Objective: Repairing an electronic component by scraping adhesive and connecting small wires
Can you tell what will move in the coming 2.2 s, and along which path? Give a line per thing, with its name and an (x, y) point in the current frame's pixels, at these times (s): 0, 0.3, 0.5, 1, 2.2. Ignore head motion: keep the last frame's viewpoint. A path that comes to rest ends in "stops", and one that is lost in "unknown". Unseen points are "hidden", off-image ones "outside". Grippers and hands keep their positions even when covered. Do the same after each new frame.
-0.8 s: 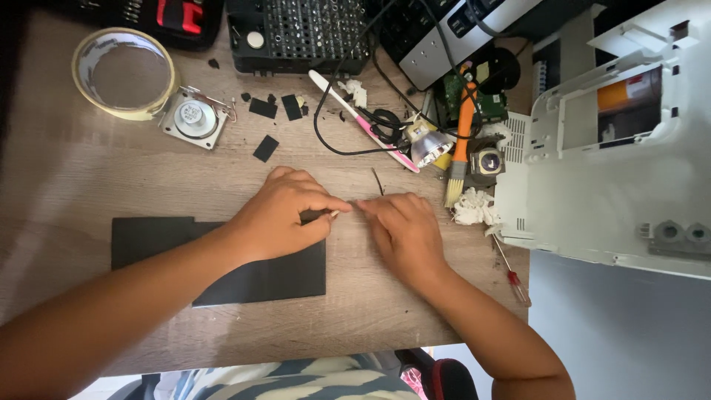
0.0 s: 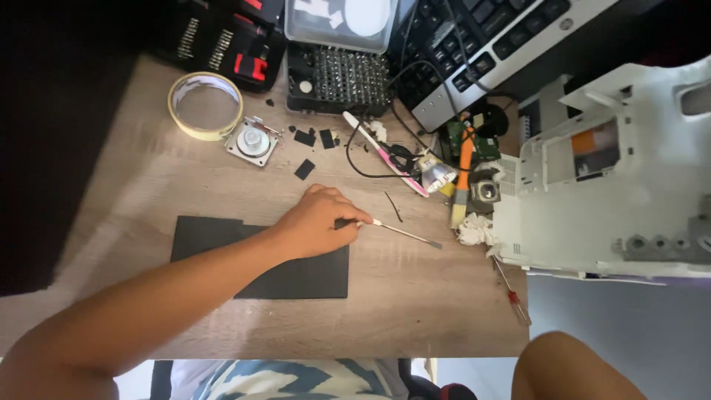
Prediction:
thin metal spudger tool: (404, 232) (410, 229) (404, 221) (379, 211) (387, 218)

